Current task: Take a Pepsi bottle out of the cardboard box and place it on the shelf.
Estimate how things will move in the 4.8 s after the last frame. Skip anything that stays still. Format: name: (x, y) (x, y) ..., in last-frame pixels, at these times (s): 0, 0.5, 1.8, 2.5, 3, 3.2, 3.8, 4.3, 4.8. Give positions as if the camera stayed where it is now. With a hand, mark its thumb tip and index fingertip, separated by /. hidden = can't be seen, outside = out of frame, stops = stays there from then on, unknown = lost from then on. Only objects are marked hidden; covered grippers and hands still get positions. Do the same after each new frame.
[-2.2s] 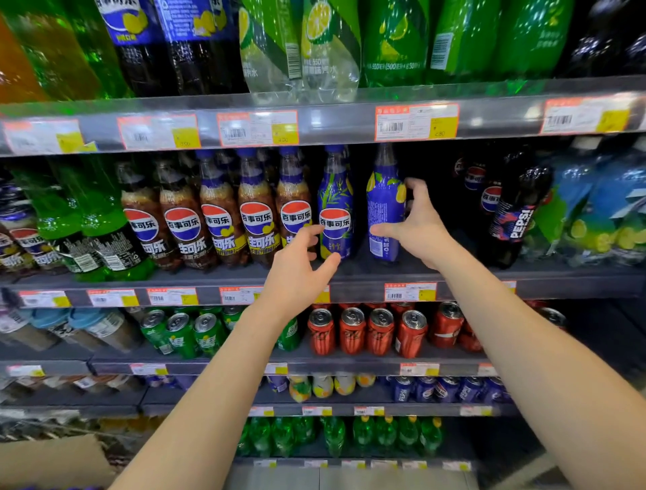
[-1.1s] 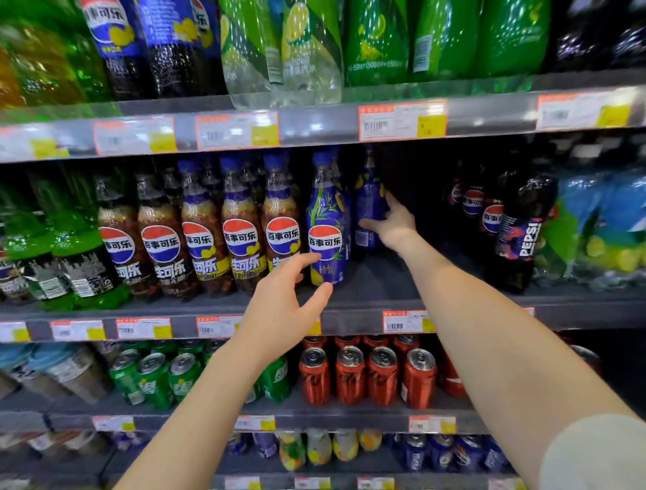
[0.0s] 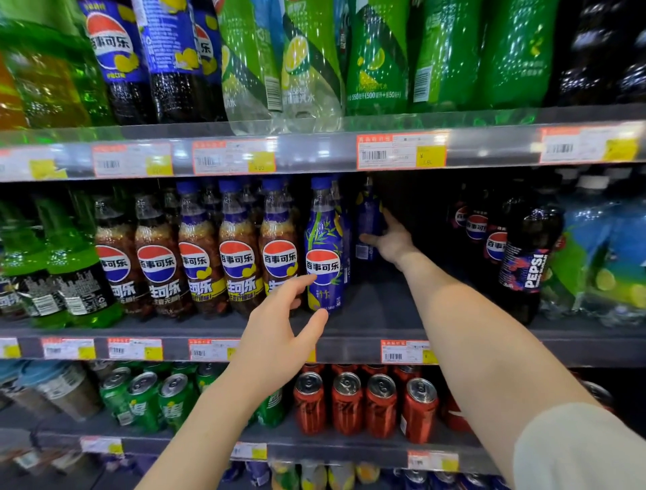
left hand: (322, 311)/(314, 275) (325, 309)/(323, 276) outside outside outside outside outside outside outside
right hand: (356, 239)/(374, 212) (369, 249)/(383, 224) outside outside outside outside outside outside outside

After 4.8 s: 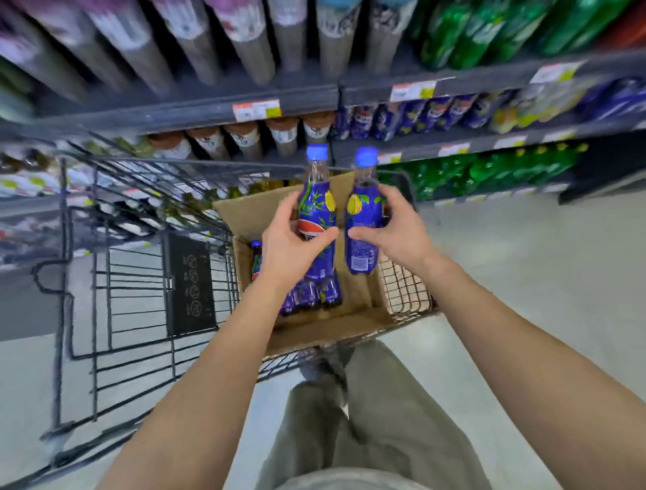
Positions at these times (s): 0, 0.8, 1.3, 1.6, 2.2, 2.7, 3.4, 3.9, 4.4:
blue Pepsi bottle: (364, 214) outside outside outside outside outside outside outside outside
blue Pepsi bottle: (317, 216) outside outside outside outside outside outside outside outside
left hand: (336, 234)/(306, 193) outside outside outside outside outside outside outside outside
right hand: (345, 236)/(369, 193) outside outside outside outside outside outside outside outside

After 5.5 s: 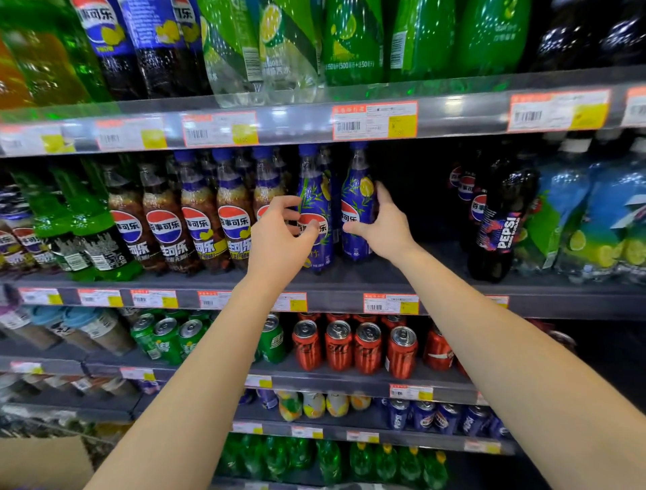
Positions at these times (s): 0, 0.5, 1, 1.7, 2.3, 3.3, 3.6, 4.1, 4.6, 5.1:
left hand: (316, 218)/(299, 198) (321, 225)/(296, 188) (319, 230)/(295, 190) (324, 248)/(293, 218) (327, 245)/(297, 215) (326, 250)/(301, 225) (331, 282)/(316, 253) (217, 380)/(209, 336) outside outside
right hand: (343, 226)/(372, 182) (347, 226)/(374, 182) (348, 226)/(372, 183) (353, 233)/(371, 195) (348, 233)/(366, 198) (358, 242)/(383, 209) (380, 266)/(387, 236) (268, 367)/(276, 328) outside/(94, 489) outside

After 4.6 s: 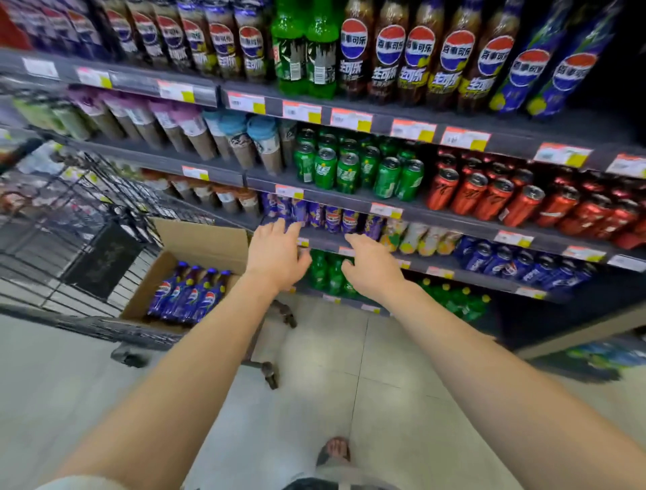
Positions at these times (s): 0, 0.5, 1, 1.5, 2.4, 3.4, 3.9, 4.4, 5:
blue Pepsi bottle: (210, 298) (210, 298) (210, 298) (210, 298) (210, 298) (214, 297) (218, 296) (199, 264) (168, 180)
blue Pepsi bottle: (195, 296) (195, 296) (195, 296) (195, 296) (195, 296) (202, 299) (207, 303) (183, 268) (144, 167)
left hand: (306, 252)/(295, 226) (279, 313)/(270, 279) (166, 362)/(164, 326) (66, 305)/(70, 285) (130, 266)/(130, 262) (206, 298)/(202, 280) (211, 303)/(208, 288) (185, 276)/(188, 257) (154, 187)/(158, 148)
right hand: (347, 260)/(350, 233) (330, 318)/(334, 284) (235, 357)/(244, 327) (132, 305)/(151, 282) (177, 264)/(193, 259) (205, 294)/(223, 294) (211, 294)/(229, 291) (190, 262)/(212, 262) (159, 184)/(191, 171)

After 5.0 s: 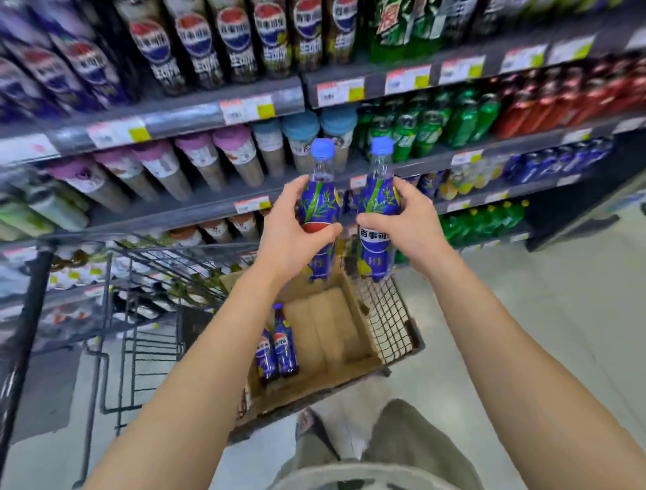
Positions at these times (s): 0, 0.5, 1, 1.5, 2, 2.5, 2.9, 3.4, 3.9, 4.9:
blue Pepsi bottle: (378, 212) outside outside outside outside outside outside outside outside outside
blue Pepsi bottle: (320, 212) outside outside outside outside outside outside outside outside outside
left hand: (338, 230)/(310, 183) (645, 147)/(607, 66) outside outside outside outside outside outside outside outside
right hand: (356, 223)/(371, 192) outside outside outside outside outside outside outside outside outside

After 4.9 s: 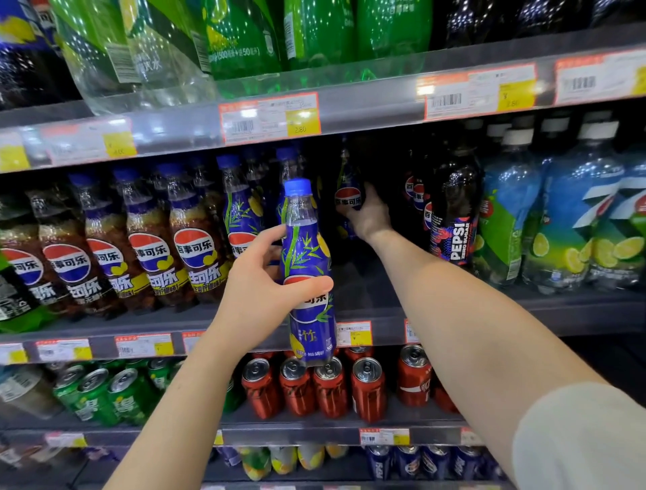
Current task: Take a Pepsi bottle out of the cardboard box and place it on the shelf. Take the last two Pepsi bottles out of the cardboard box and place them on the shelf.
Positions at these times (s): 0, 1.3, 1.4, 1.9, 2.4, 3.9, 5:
blue Pepsi bottle: (307, 275) (344, 218) (340, 217) (346, 208) (344, 205) (294, 203) hidden
left hand: (327, 283)/(297, 228) (311, 244)/(292, 208) (306, 251)/(289, 214) (296, 263)/(288, 234) (302, 271)/(294, 241) (214, 345)/(225, 300) outside
right hand: (339, 207)/(361, 184) (338, 244)/(363, 205) (335, 247)/(359, 207) (333, 230)/(361, 195) (332, 221)/(360, 191) (278, 340)/(287, 299) outside

